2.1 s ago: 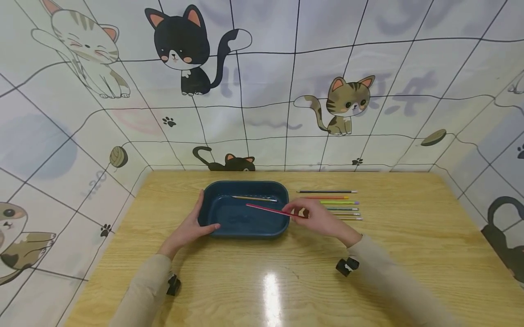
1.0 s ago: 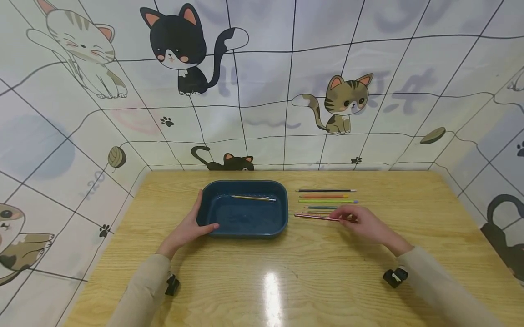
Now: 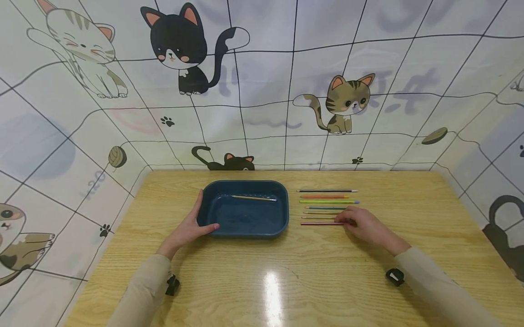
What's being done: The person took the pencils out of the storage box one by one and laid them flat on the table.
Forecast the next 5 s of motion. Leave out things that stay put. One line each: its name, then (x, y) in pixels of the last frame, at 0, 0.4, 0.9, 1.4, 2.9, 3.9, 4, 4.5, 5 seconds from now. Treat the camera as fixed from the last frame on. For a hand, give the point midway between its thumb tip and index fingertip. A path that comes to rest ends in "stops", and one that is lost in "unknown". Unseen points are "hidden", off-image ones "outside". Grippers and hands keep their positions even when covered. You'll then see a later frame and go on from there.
right hand: (343, 224) (342, 225) (342, 224) (335, 222) (289, 207) (258, 205) (257, 204) (252, 200) (251, 203)

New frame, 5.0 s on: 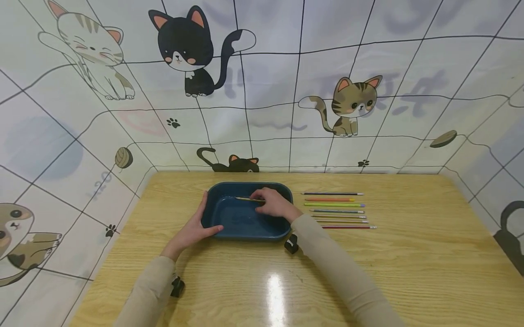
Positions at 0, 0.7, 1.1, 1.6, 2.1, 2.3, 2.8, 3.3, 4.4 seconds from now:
tan yellow pencil: (259, 200) (257, 207) (256, 209) (257, 210) (256, 209) (254, 207) (251, 204) (250, 201) (271, 202)
right hand: (256, 205) (256, 208) (256, 209) (258, 209) (257, 209) (257, 208) (253, 206) (253, 203) (276, 205)

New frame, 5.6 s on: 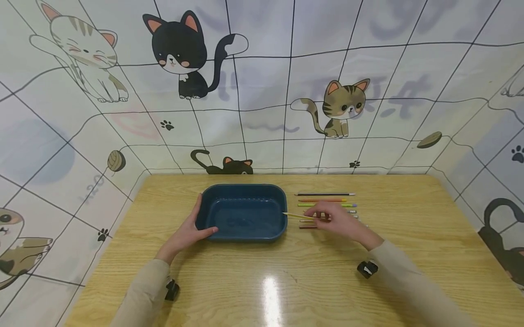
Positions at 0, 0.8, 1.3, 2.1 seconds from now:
tan yellow pencil: (308, 217) (329, 228) (328, 232) (330, 232)
right hand: (313, 219) (333, 228) (334, 232) (334, 233)

